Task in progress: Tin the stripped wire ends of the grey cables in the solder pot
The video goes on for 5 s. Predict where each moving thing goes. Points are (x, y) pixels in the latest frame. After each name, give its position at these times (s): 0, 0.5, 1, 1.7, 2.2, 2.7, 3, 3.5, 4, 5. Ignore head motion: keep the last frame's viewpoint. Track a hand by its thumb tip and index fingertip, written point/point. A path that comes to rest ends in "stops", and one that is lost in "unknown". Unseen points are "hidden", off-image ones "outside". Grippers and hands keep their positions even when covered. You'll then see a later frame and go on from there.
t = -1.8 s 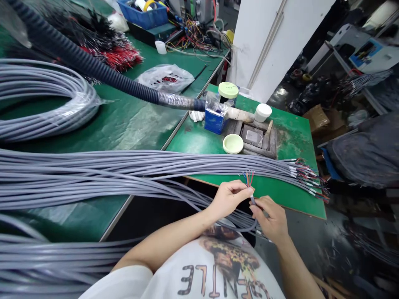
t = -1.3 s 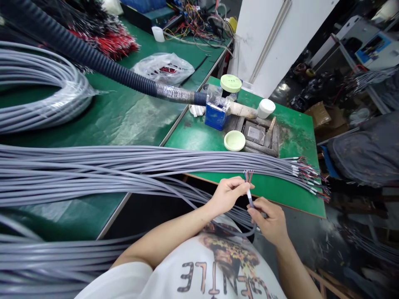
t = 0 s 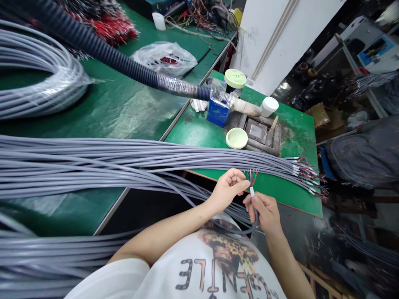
grey cable with stripped wire ends: (256, 215) (255, 214) (253, 213) (252, 213) (251, 213) (255, 211) (255, 203) (254, 198) (260, 184) (268, 168)
left hand: (251, 182)/(244, 180) (248, 180)/(246, 178) (248, 176)/(247, 176) (247, 176)/(244, 177) (247, 176)/(244, 176) (250, 188)/(250, 190) (252, 182)/(250, 185) (246, 172)/(246, 172) (246, 174)/(246, 171) (235, 165)/(238, 165)
right hand: (253, 197)/(244, 204) (254, 196)/(245, 204) (250, 196)/(242, 203) (247, 196)/(238, 201) (246, 195)/(238, 200) (251, 186)/(246, 190) (254, 183)/(251, 182) (250, 172)/(250, 176) (252, 153)/(255, 162) (247, 132)/(250, 137)

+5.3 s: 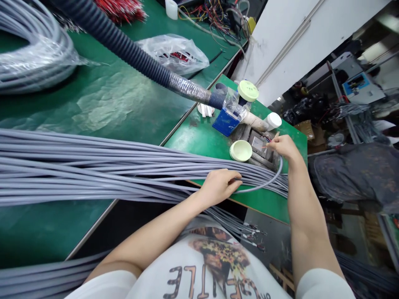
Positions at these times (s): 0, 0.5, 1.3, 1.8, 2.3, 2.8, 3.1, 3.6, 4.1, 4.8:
grey cable with stripped wire ends: (276, 176) (272, 172) (276, 249) hidden hidden hidden hidden hidden hidden hidden
grey cable with stripped wire ends: hidden hidden hidden hidden (279, 229) (256, 244) (258, 243) stops
left hand: (240, 182)/(241, 181) (240, 182)/(241, 180) (246, 190)/(246, 188) (254, 202)/(254, 189) (253, 234)/(248, 230) (261, 204)/(253, 207) (260, 204)/(254, 204) (255, 195)/(250, 196) (251, 196)/(251, 195) (256, 202)/(250, 199)
right hand: (267, 144)/(272, 150) (264, 146)/(267, 149) (297, 231)/(296, 240) (245, 232)/(237, 230) (305, 224)/(293, 215) (251, 225)/(241, 228) (254, 215)/(244, 217) (252, 214)/(243, 216) (251, 216)/(243, 221) (251, 216)/(243, 223)

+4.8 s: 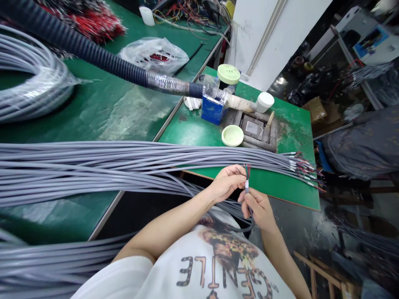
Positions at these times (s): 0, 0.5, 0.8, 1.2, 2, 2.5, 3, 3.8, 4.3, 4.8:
grey cable with stripped wire ends: (251, 216) (252, 216) (252, 216) (252, 215) (253, 211) (253, 208) (254, 211) (257, 193) (250, 188) (253, 176)
left hand: (247, 179)/(243, 177) (245, 177)/(242, 175) (245, 180)/(244, 179) (243, 176)/(242, 176) (252, 181)/(249, 180) (251, 182)/(249, 179) (253, 180)/(249, 182) (244, 172)/(242, 171) (238, 166)/(238, 168) (239, 169)/(241, 167)
right hand: (246, 194)/(240, 202) (245, 193)/(239, 202) (246, 192)/(240, 200) (246, 192)/(240, 200) (246, 184)/(250, 171) (251, 183)/(247, 170) (253, 179)/(250, 172) (253, 170)/(252, 176) (245, 163)/(243, 165) (240, 137)/(242, 144)

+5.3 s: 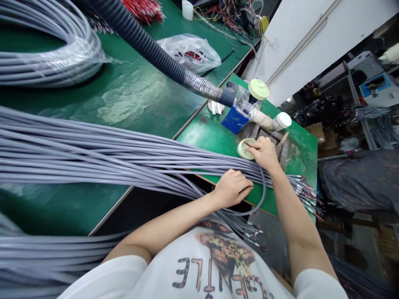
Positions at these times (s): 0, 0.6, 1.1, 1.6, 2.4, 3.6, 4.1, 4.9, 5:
grey cable with stripped wire ends: (264, 191) (274, 185) (273, 185) (276, 185) (268, 190) (275, 185) (272, 194) (258, 220) (262, 221)
left hand: (252, 188)/(252, 186) (251, 189)/(253, 188) (251, 189)/(252, 188) (252, 189)/(253, 188) (252, 189)/(253, 187) (252, 189)/(252, 187) (254, 188)/(255, 185) (265, 183)/(265, 185) (266, 184)/(266, 186)
right hand: (246, 147)/(246, 150) (276, 142)/(276, 147) (271, 143)/(272, 148) (274, 143)/(276, 149) (246, 149)/(246, 150) (271, 144)/(272, 147) (273, 159)/(276, 168) (259, 200)/(252, 201) (263, 200)/(254, 202)

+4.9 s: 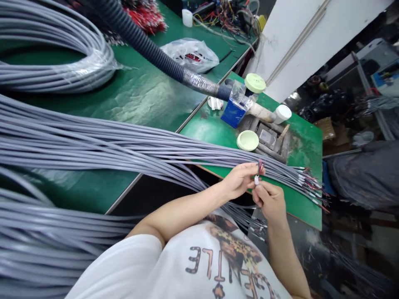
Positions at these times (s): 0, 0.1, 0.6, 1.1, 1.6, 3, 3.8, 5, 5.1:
grey cable with stripped wire ends: (256, 204) (259, 206) (262, 207) (260, 199) (259, 201) (285, 164) (279, 162) (293, 145) (295, 144)
left hand: (261, 168)/(262, 172) (263, 169)/(263, 173) (266, 178)/(269, 180) (265, 183)/(264, 183) (262, 179)/(261, 182) (256, 188)/(261, 185) (263, 215)/(265, 209) (259, 204)/(260, 202) (259, 203)/(260, 202)
right hand: (257, 187)/(251, 188) (260, 186)/(253, 188) (264, 183)/(258, 193) (291, 166)/(282, 167) (269, 168)/(265, 172) (267, 129)/(264, 130) (260, 126)/(258, 131) unknown

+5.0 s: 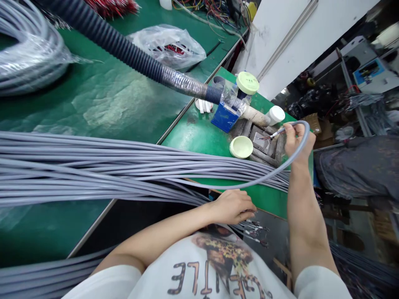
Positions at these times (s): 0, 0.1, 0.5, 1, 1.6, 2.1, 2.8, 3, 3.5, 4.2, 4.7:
grey cable with stripped wire ends: (288, 151) (290, 149) (281, 147) (313, 183) (267, 232) (268, 235) (266, 227) (266, 226) (273, 212) (276, 181) (275, 179)
left hand: (255, 217)/(256, 213) (255, 216)/(255, 213) (255, 217)/(255, 213) (251, 275)/(269, 277) (261, 196)/(258, 200) (262, 202)/(262, 196) (260, 193)/(257, 193) (258, 191)/(255, 192) (265, 196)/(263, 192) (258, 195)/(259, 194) (258, 194)/(259, 194)

